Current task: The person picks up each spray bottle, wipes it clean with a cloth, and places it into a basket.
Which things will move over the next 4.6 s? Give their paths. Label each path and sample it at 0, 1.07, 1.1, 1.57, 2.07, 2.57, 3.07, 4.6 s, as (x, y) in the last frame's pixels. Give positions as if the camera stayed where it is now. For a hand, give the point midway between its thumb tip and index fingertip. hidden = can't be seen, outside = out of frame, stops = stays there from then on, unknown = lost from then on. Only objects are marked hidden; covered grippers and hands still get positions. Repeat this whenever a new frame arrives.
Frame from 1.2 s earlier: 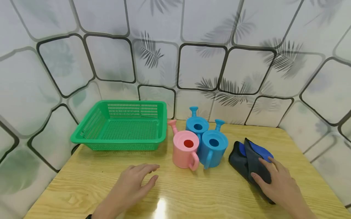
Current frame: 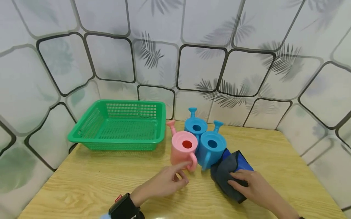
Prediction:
pink watering can: (184, 150) (156, 176) (155, 176) (159, 173) (165, 171) (164, 172) (164, 168) (174, 164)
dark grey and blue cloth: (231, 172) (231, 178) (230, 179) (229, 177) (230, 163) (214, 170) (223, 163) (266, 145)
left hand: (191, 173) (141, 176) (140, 175) (142, 170) (149, 165) (149, 167) (146, 164) (159, 156)
right hand: (227, 180) (237, 172) (236, 168) (243, 158) (244, 148) (209, 165) (225, 149) (259, 126)

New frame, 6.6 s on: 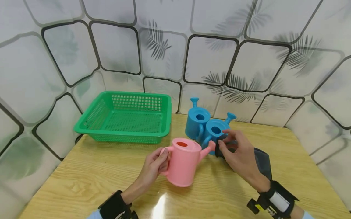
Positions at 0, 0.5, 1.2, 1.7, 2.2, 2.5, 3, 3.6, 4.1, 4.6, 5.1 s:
pink watering can: (184, 162) (183, 164) (187, 160) (188, 159) (188, 161) (187, 161) (187, 156) (189, 160) (187, 163) stops
dark grey and blue cloth: (254, 159) (246, 161) (222, 187) (222, 189) (221, 192) (224, 189) (231, 178) (232, 178) (223, 193) stops
left hand: (169, 154) (168, 155) (174, 151) (177, 153) (179, 155) (178, 154) (173, 151) (173, 153) (171, 154) stops
right hand: (224, 135) (213, 165) (197, 153) (193, 155) (196, 158) (191, 163) (184, 185) (186, 180) (196, 163) (201, 158) (197, 164)

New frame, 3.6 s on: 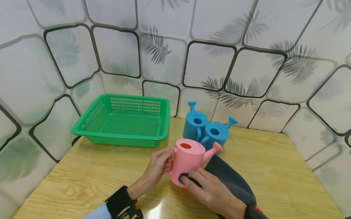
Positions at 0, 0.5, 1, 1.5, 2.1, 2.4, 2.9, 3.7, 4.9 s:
pink watering can: (186, 162) (185, 166) (184, 168) (183, 168) (180, 155) (179, 156) (182, 160) (183, 167) (176, 155)
dark grey and blue cloth: (229, 181) (220, 196) (219, 196) (219, 196) (228, 181) (229, 181) (230, 182) (218, 195) (229, 181)
left hand: (171, 155) (169, 157) (168, 158) (167, 158) (162, 148) (161, 148) (164, 152) (167, 157) (155, 150)
right hand: (184, 183) (194, 165) (199, 160) (194, 167) (183, 184) (183, 186) (186, 183) (202, 165) (191, 177)

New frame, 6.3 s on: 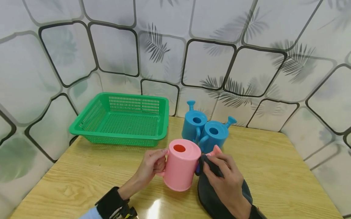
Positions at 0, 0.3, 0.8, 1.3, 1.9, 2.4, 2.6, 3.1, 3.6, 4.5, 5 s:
pink watering can: (181, 165) (180, 164) (181, 166) (180, 165) (174, 154) (178, 161) (180, 164) (178, 166) (178, 166) (181, 159) (171, 149)
dark grey and blue cloth: (216, 193) (215, 191) (215, 192) (215, 195) (227, 182) (224, 187) (218, 192) (220, 189) (218, 190) (221, 191) (238, 146)
left hand: (161, 157) (161, 157) (161, 159) (159, 156) (150, 148) (155, 153) (158, 156) (157, 158) (157, 159) (162, 158) (151, 152)
right hand: (206, 161) (209, 156) (205, 159) (202, 163) (195, 174) (199, 167) (203, 163) (215, 155) (210, 156) (202, 163) (256, 134)

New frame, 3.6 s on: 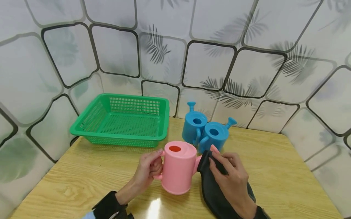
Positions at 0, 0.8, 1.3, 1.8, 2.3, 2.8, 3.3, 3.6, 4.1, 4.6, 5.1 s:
pink watering can: (178, 167) (181, 160) (171, 150) (177, 150) stops
dark grey and blue cloth: (218, 191) (221, 192) (239, 147) (218, 174) (221, 173) (221, 173) (217, 177) (217, 177) (218, 175) stops
left hand: (157, 159) (162, 159) (151, 153) (157, 154) (159, 154) (159, 153) (156, 154) stops
right hand: (210, 157) (202, 164) (256, 135) (200, 163) (188, 178) (190, 174) (205, 161) (207, 161) (197, 167) (181, 183) (186, 178)

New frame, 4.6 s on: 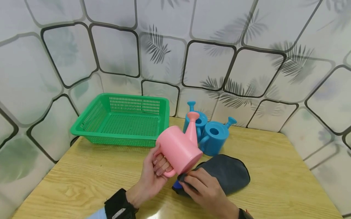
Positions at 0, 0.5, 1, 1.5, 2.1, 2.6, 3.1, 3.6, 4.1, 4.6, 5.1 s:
pink watering can: (179, 150) (178, 151) (176, 152) (177, 152) (178, 150) (177, 151) (176, 155) (179, 164) (180, 172) (177, 170) (179, 169)
dark grey and blue cloth: (220, 174) (220, 173) (216, 176) (216, 177) (220, 175) (221, 175) (215, 179) (223, 172) (230, 165) (223, 177) (232, 163)
left hand: (156, 153) (156, 153) (154, 155) (154, 155) (155, 154) (153, 154) (151, 156) (155, 159) (161, 164) (164, 169) (169, 172)
right hand: (182, 182) (187, 178) (201, 164) (206, 161) (188, 178) (189, 178) (203, 165) unknown

